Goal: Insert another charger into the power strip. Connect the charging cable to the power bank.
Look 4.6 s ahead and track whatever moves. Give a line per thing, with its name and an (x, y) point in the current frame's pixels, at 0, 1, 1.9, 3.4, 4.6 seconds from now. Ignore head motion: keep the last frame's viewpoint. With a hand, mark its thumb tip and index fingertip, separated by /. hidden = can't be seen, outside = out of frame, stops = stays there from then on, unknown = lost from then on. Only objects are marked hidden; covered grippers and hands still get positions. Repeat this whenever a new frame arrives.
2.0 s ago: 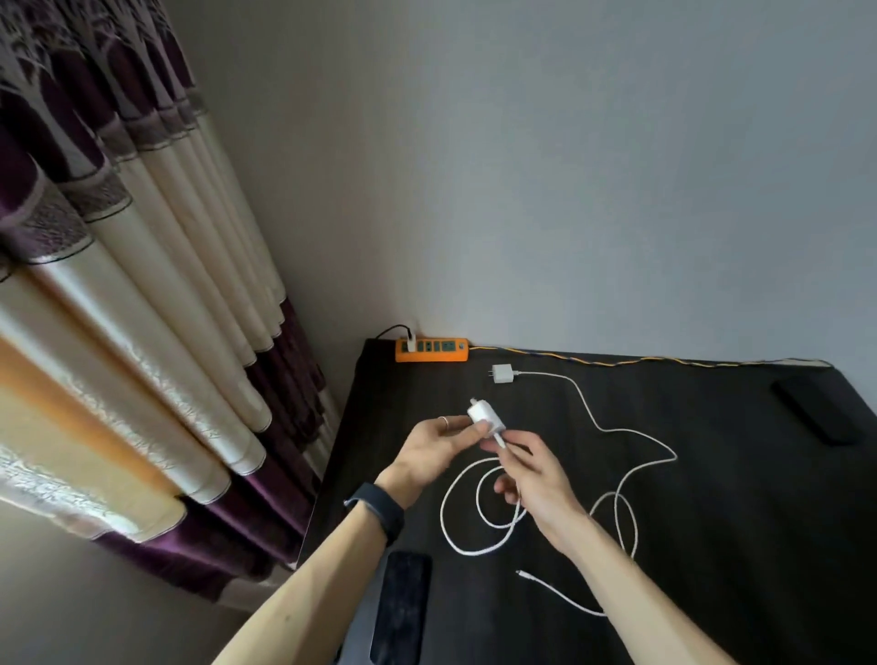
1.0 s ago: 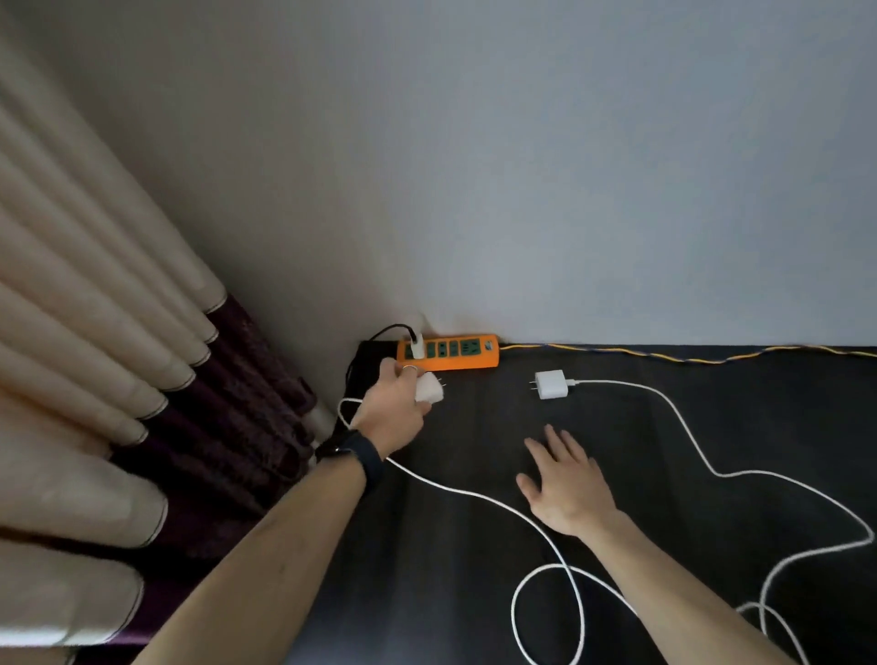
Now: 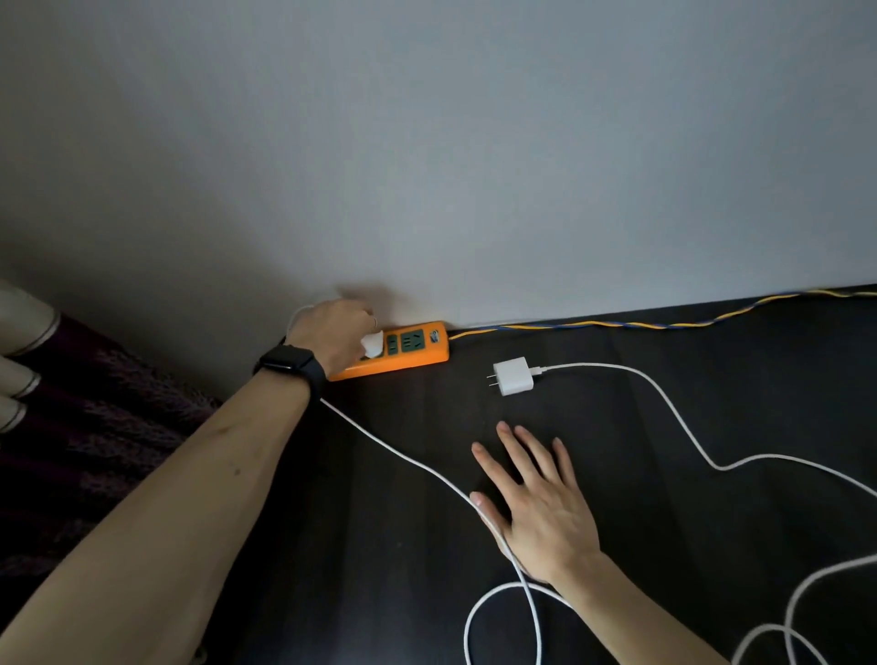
left hand: (360, 344)/(375, 328) (361, 350)/(370, 331) (364, 352)/(376, 330) (451, 599)/(438, 543) outside
right hand: (479, 490)/(481, 448) (480, 492)/(482, 448) (481, 493)/(482, 449) (532, 505)/(536, 495) unknown

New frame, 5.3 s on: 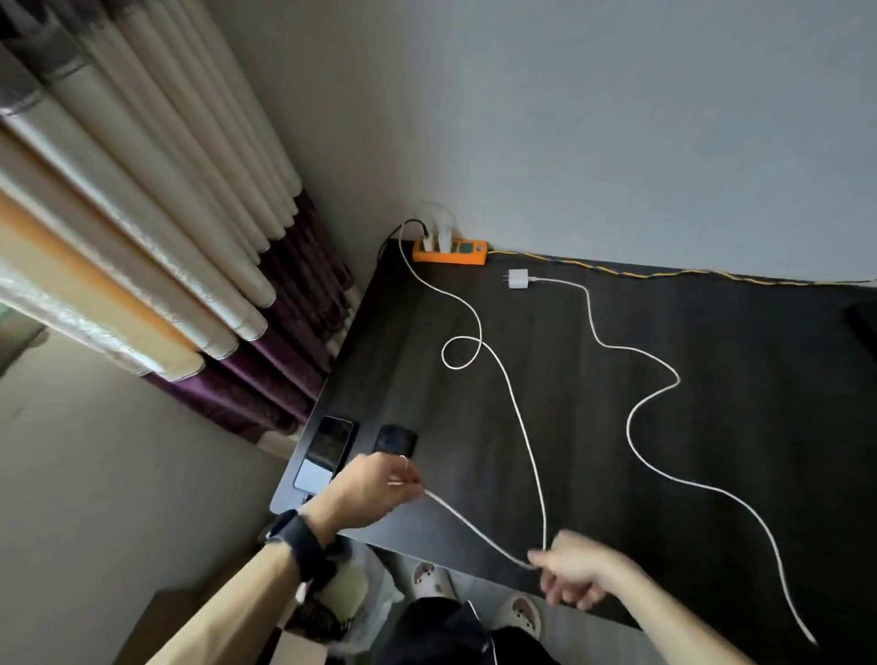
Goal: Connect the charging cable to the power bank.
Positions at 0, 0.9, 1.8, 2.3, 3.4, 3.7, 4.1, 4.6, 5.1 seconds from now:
white charging cable: (521, 425) (489, 401) (491, 436) (461, 408) (427, 405) (412, 405) (420, 411) (425, 410) (432, 410)
dark power bank: (393, 444) (393, 444) (393, 467) (402, 442) (351, 390) (361, 387) (387, 405) stops
left hand: (422, 487)/(421, 488) (430, 566)/(427, 559) (397, 504)/(383, 450) (399, 498)/(390, 416) (328, 405)/(327, 389) (340, 400)/(336, 388) (366, 418)/(373, 407) (367, 421)/(373, 407) (365, 418)/(349, 391)
right hand: (530, 548)/(546, 585) (518, 435)/(507, 435) (458, 511)/(444, 513) (402, 442)/(406, 464) (405, 436)/(406, 455) (388, 436)/(396, 459) (388, 445)/(380, 482) (400, 447)/(382, 488) (410, 449)/(390, 483)

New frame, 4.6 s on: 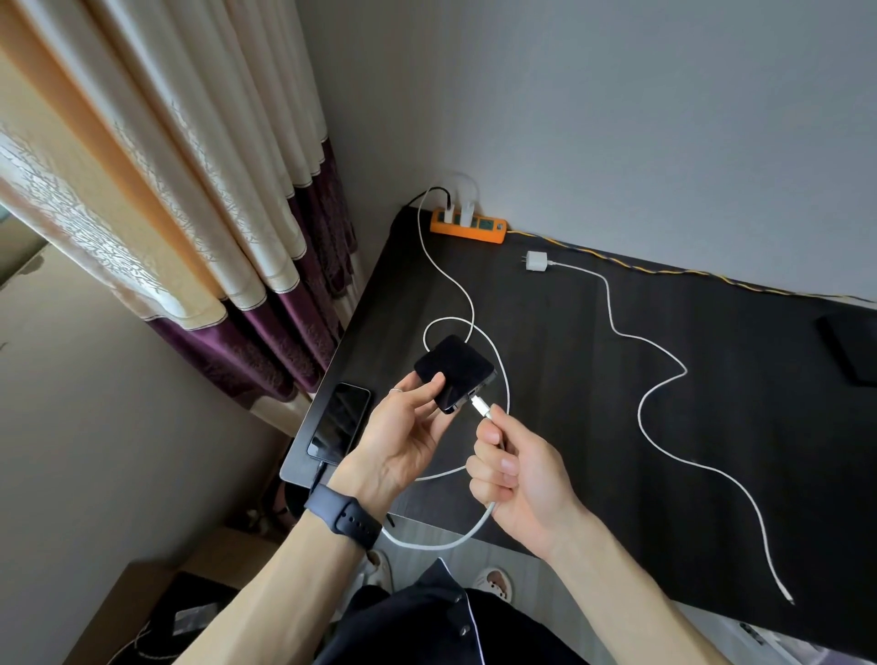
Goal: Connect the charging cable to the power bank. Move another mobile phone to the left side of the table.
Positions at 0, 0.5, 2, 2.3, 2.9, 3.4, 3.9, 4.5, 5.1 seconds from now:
white charging cable: (504, 376) (505, 377) (470, 368) stops
dark power bank: (454, 372) (448, 367) (401, 433) stops
left hand: (448, 382)/(449, 369) (444, 379)/(418, 351) (391, 443)/(381, 407) (413, 462)/(395, 415) (423, 460)/(415, 416) (803, 566)/(812, 509) outside outside (873, 362)/outside
right hand: (492, 409)/(492, 447) (497, 412)/(494, 443) (418, 534)/(422, 529) (435, 499)/(447, 467) (470, 500)/(482, 465) outside outside outside outside

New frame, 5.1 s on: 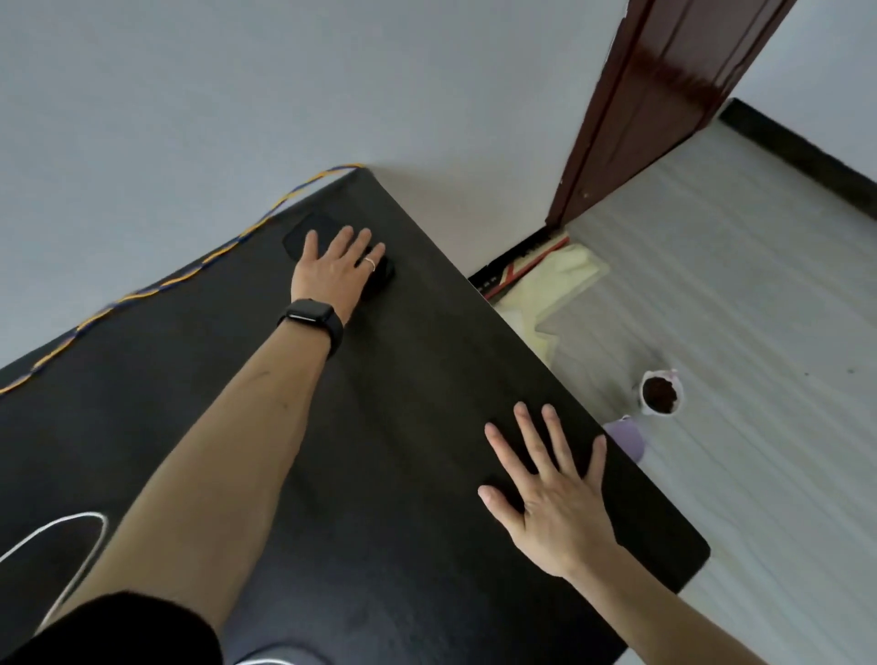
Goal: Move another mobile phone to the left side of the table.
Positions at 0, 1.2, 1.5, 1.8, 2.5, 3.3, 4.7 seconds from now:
black mobile phone: (338, 254) (411, 638) outside outside outside outside hidden
left hand: (347, 274)/(378, 236) (353, 664)/(395, 623) outside outside outside outside outside
right hand: (485, 486)/(494, 425) outside outside outside outside outside outside

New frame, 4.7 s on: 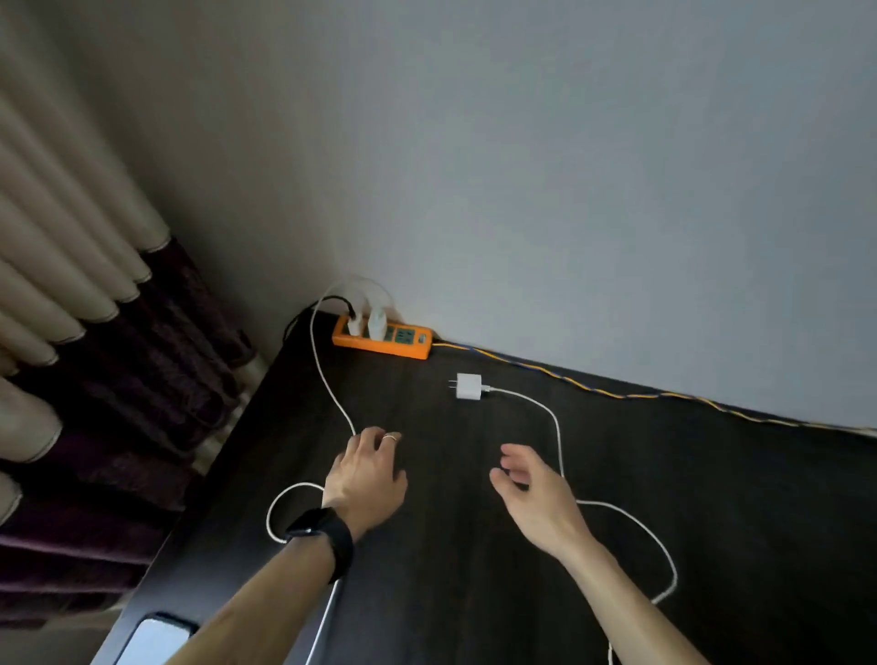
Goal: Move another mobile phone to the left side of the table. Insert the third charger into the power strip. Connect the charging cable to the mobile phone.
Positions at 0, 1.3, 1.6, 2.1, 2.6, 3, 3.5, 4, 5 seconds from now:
white square charger adapter: (469, 387) (413, 323) (407, 325) (393, 332) (395, 334) (398, 326) stops
thin white charging cable: (671, 569) (538, 467) (514, 454) (494, 456) (497, 458) (549, 470) (549, 470) (555, 569) (516, 648)
left hand: (405, 466)/(397, 428) (383, 406)/(373, 373) (382, 405)/(373, 373) (382, 405)/(372, 372) (384, 408)/(372, 375) (371, 445)/(368, 411) outside outside outside
right hand: (493, 473)/(499, 449) (410, 335)/(420, 313) (409, 328)/(417, 315) (396, 332)/(394, 318) (394, 342)/(396, 319) (465, 456)/(481, 439) outside outside outside

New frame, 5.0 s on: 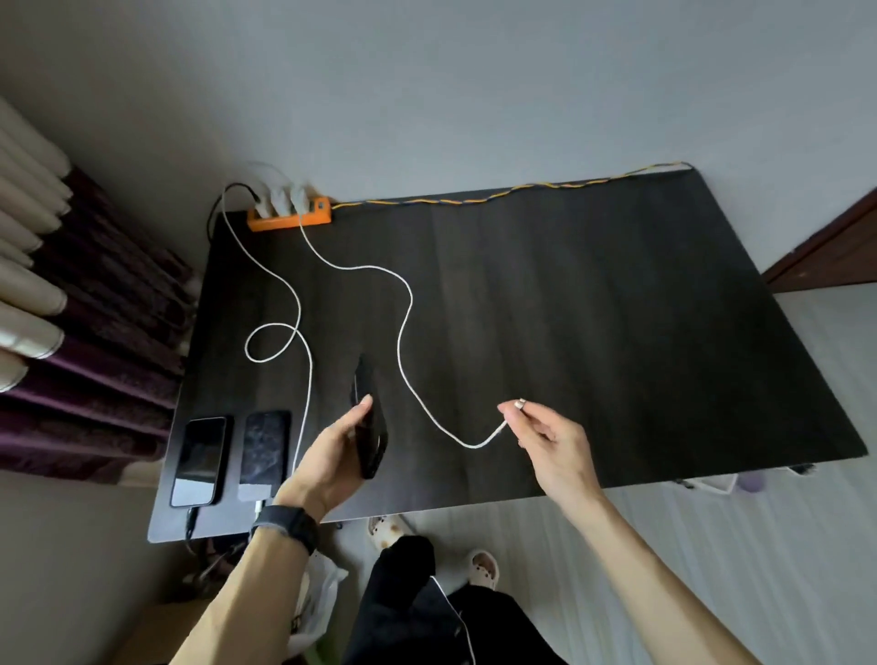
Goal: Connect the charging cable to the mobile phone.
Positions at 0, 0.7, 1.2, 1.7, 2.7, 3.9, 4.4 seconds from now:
black mobile phone: (367, 418) (426, 356) (452, 359) (454, 367) (455, 412) (334, 450) (328, 448)
thin white charging cable: (408, 313) (377, 312) (379, 327) (378, 327) (374, 315) (357, 319) (357, 319)
left hand: (378, 410)/(391, 420) (409, 375)/(402, 356) (437, 378)/(428, 358) (441, 386)/(432, 360) (438, 438)/(423, 386) (283, 492)/(290, 448) (278, 490)/(290, 449)
right hand: (509, 411)/(501, 407) (516, 401)/(498, 389) (495, 422)/(478, 423) (501, 424)/(483, 427) (464, 448)/(471, 452) (344, 470)/(361, 476) (334, 470)/(354, 455)

